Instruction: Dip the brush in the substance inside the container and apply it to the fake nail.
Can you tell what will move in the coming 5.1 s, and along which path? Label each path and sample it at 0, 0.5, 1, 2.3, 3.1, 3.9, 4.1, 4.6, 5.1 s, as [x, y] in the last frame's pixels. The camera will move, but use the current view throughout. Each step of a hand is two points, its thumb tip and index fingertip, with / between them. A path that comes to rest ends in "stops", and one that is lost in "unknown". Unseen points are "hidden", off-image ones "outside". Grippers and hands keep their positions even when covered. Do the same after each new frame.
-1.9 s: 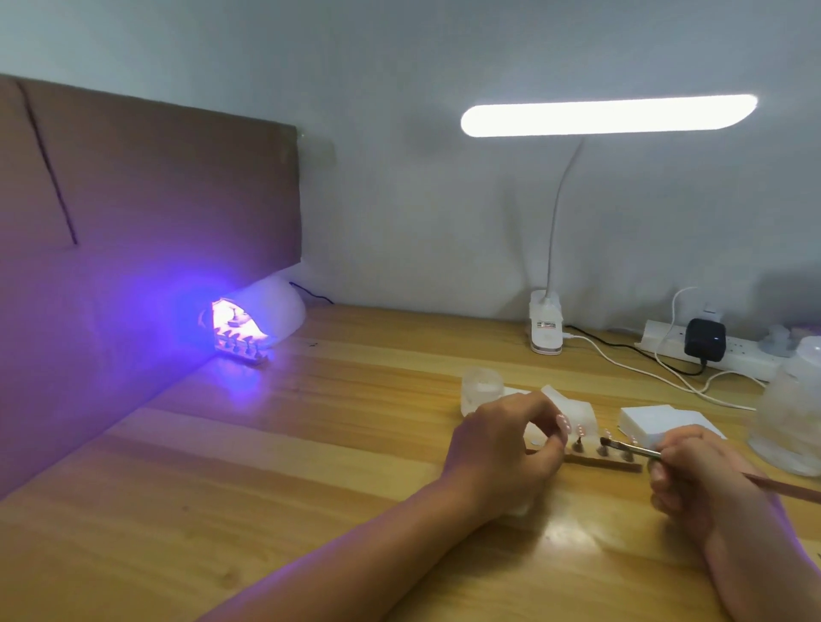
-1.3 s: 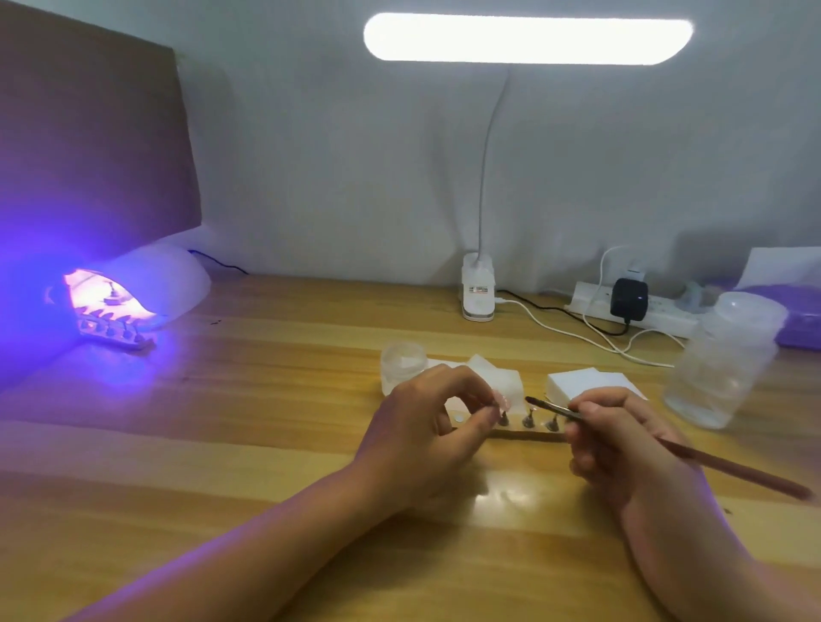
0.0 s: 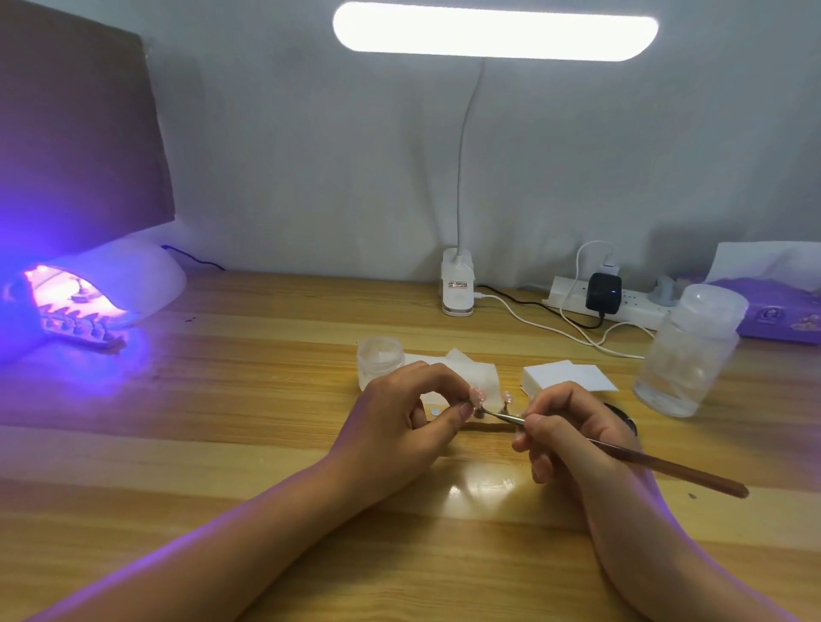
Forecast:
nail brush with brown handle: [613, 450] [618, 435] [612, 437] [619, 430] [652, 433] [642, 428] [641, 426] [636, 428] [633, 427]
pink fake nail on metal peg: [473, 399] [468, 402] [471, 402] [471, 403] [447, 388] [439, 399] [439, 400] [437, 411] [437, 411]
left hand: [471, 407]/[479, 405] [476, 403]/[478, 410] [475, 409]/[475, 411] [473, 407]/[469, 413] [451, 395]/[446, 395] [448, 405]/[440, 408] [447, 407]/[437, 408] [464, 414]/[457, 396] [469, 418]/[462, 403]
right hand: [518, 419]/[527, 429] [538, 420]/[541, 418] [522, 420]/[538, 436] [545, 417]/[556, 430] [568, 401]/[574, 408] [565, 400]/[569, 406] [563, 401]/[566, 409] [557, 405]/[559, 417] [559, 414]/[553, 416]

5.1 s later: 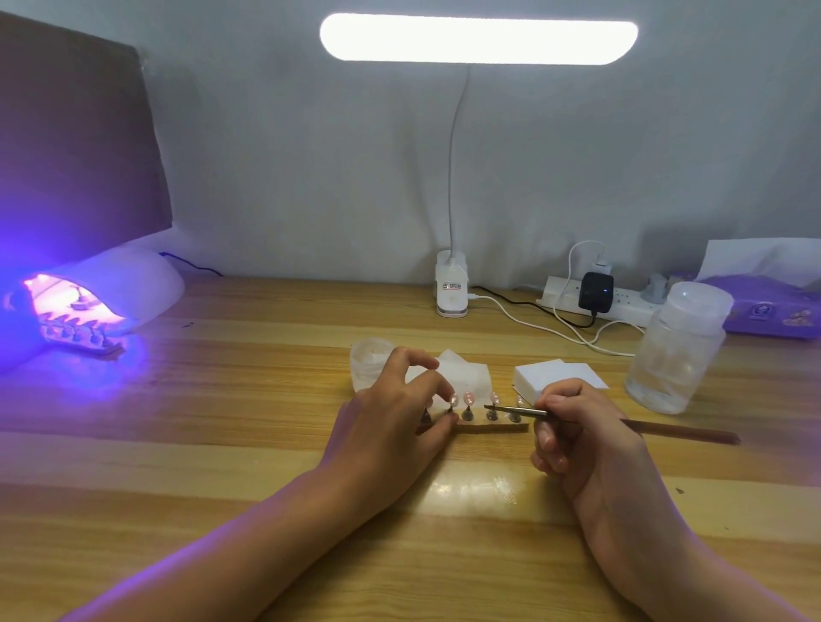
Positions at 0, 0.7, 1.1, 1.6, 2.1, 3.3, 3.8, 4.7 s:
nail brush with brown handle: [616, 423] [618, 462] [610, 463] [594, 462] [606, 476] [584, 505] [608, 474] [598, 473]
pink fake nail on metal peg: [452, 403] [467, 407] [468, 402] [464, 399] [463, 396] stops
left hand: [460, 418]/[453, 403] [467, 412]/[469, 407] [461, 408]/[469, 404] [469, 403]/[470, 400] [462, 399]/[463, 401] stops
right hand: [544, 411]/[540, 414] [524, 425]/[523, 409] [514, 420]/[519, 421] [506, 418]/[513, 420] [515, 413]/[518, 390] [496, 449]/[496, 439] [518, 421]/[528, 411] [505, 426]/[514, 430]

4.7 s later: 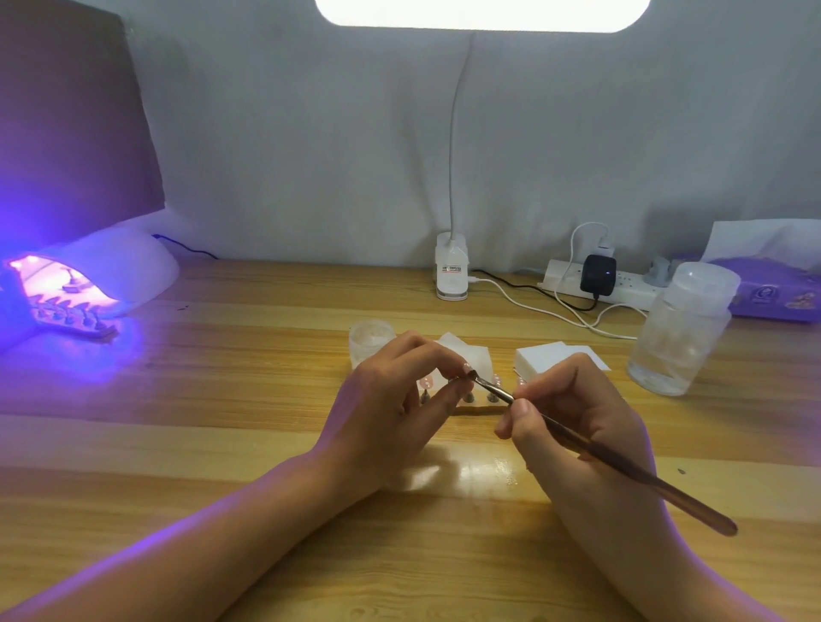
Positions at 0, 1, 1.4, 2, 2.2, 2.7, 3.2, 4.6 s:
nail brush with brown handle: [603, 453] [573, 473] [572, 476] [576, 477] [570, 475] [590, 484] [604, 459] [567, 463]
left hand: [466, 380]/[465, 377] [463, 372]/[458, 364] [461, 375]/[456, 367] [469, 375]/[463, 372] [461, 379]/[459, 372] [465, 377]/[462, 375] [464, 385]/[464, 380] [458, 371]/[451, 367]
right hand: [508, 406]/[517, 409] [494, 420]/[500, 398] [495, 428]/[499, 403] [501, 421]/[503, 396] [494, 424]/[495, 397] [516, 434]/[510, 407] [519, 409]/[524, 399] [498, 412]/[499, 387]

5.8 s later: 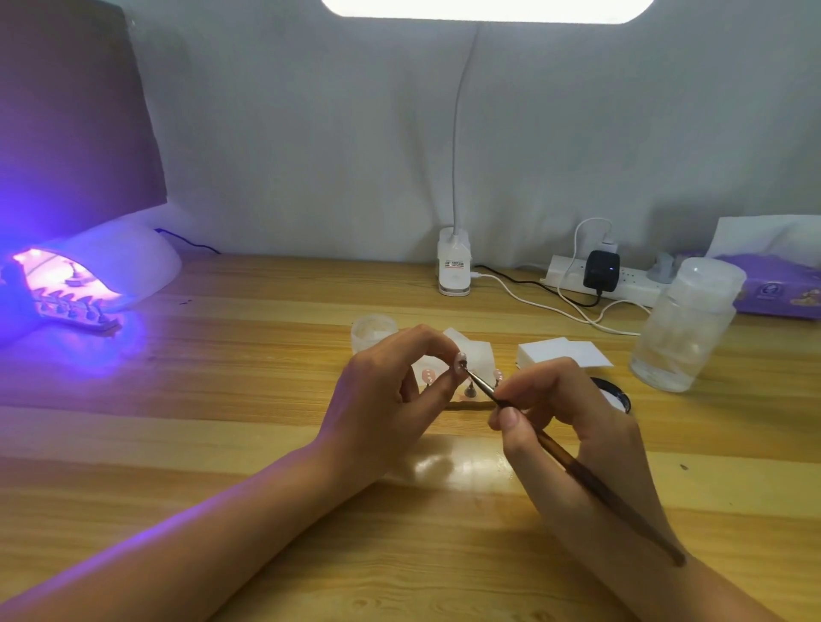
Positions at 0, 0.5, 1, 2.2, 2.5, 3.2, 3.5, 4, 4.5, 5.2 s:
nail brush with brown handle: [573, 467] [573, 466] [601, 459] [582, 474] [599, 463] [596, 457] [590, 460] [581, 447] [565, 419] [614, 440]
small translucent jar: [373, 332] [373, 332] [373, 332] [373, 332] [373, 332] [373, 332] [373, 332] [373, 332] [377, 341] [457, 374]
pink fake nail on metal peg: [460, 363] [460, 362] [466, 363] [464, 365] [460, 364] [462, 380] [455, 383] stops
left hand: [461, 368]/[454, 359] [459, 369]/[456, 360] [467, 373]/[459, 368] [461, 372]/[456, 365] [466, 369]/[456, 364] [466, 386]/[460, 384] [460, 385]/[453, 382] [470, 392]/[453, 363] [397, 355]/[356, 310] [476, 404]/[451, 318]
right hand: [504, 415]/[497, 396] [504, 414]/[498, 393] [528, 403]/[521, 396] [512, 419]/[510, 407] [529, 402]/[535, 383] [528, 402]/[525, 383] [521, 406]/[517, 394] [510, 392]/[522, 383] [513, 387]/[520, 370] [544, 413]/[552, 398]

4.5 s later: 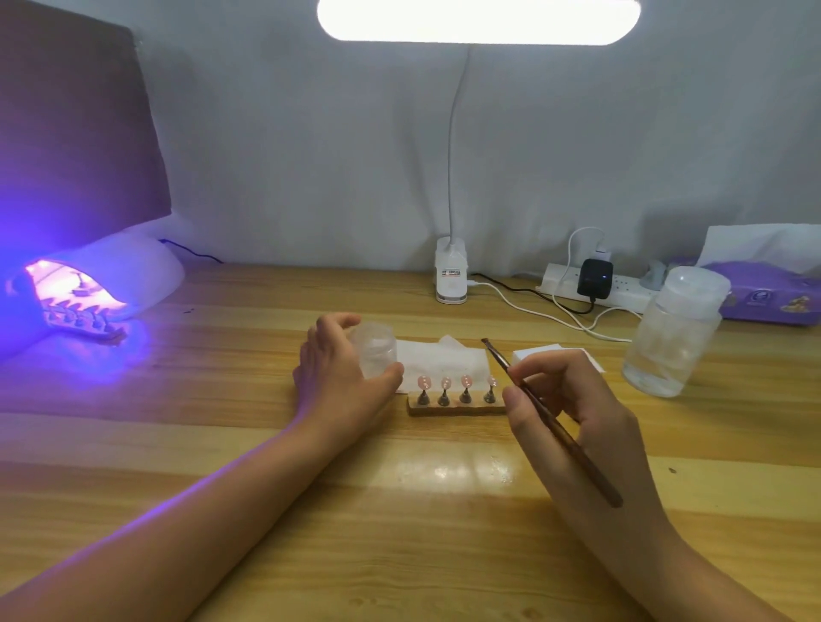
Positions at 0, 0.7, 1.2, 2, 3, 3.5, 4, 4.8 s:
nail brush with brown handle: [553, 423] [594, 442] [554, 432] [553, 433] [587, 430] [592, 406] [598, 404] [602, 421]
small translucent jar: [375, 349] [449, 380] [464, 399] [464, 398] [353, 331] [363, 346] stops
left hand: [394, 362]/[354, 318] [469, 410]/[444, 327] [484, 429]/[466, 343] [484, 432]/[466, 345] [384, 331]/[330, 297] [386, 337]/[350, 298] [451, 408]/[437, 348] [439, 417]/[435, 377]
right hand: [503, 393]/[509, 377] [529, 417]/[536, 402] [499, 414]/[503, 411] [502, 416]/[504, 413] [521, 391]/[521, 380] [545, 382]/[525, 385] [550, 379]/[532, 380] [532, 384]/[525, 386]

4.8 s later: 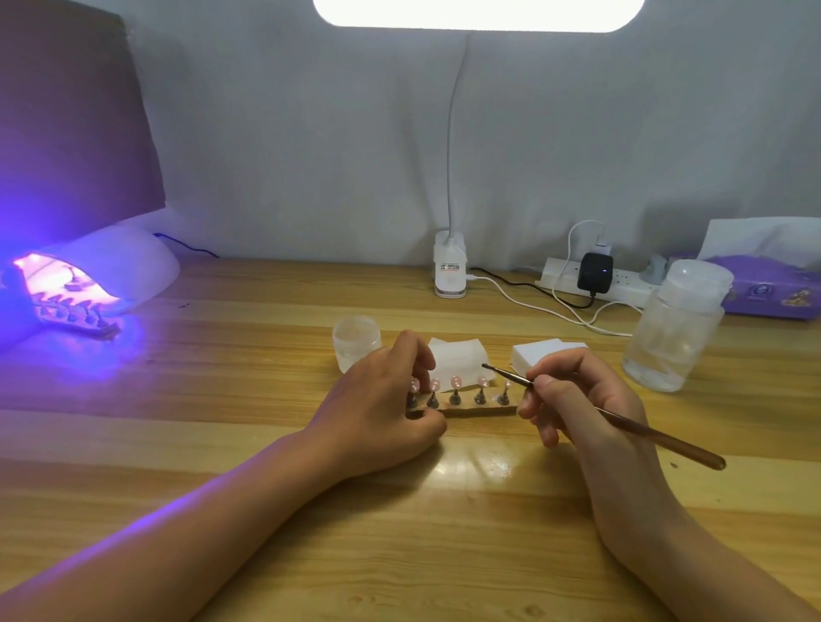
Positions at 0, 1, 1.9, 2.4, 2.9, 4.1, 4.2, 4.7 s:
nail brush with brown handle: [604, 415] [617, 395] [618, 397] [615, 396] [610, 398] [604, 415] [599, 416] [590, 419]
left hand: [438, 412]/[434, 371] [457, 397]/[453, 380] [456, 399]/[453, 388] [459, 396]/[454, 390] [454, 399]/[451, 395] [455, 385]/[458, 382] stops
right hand: [533, 378]/[526, 380] [554, 363]/[547, 364] [555, 366]/[550, 366] [552, 368]/[545, 368] [547, 368]/[539, 369] [513, 394]/[517, 390] [504, 395]/[513, 389] [507, 388]/[504, 393]

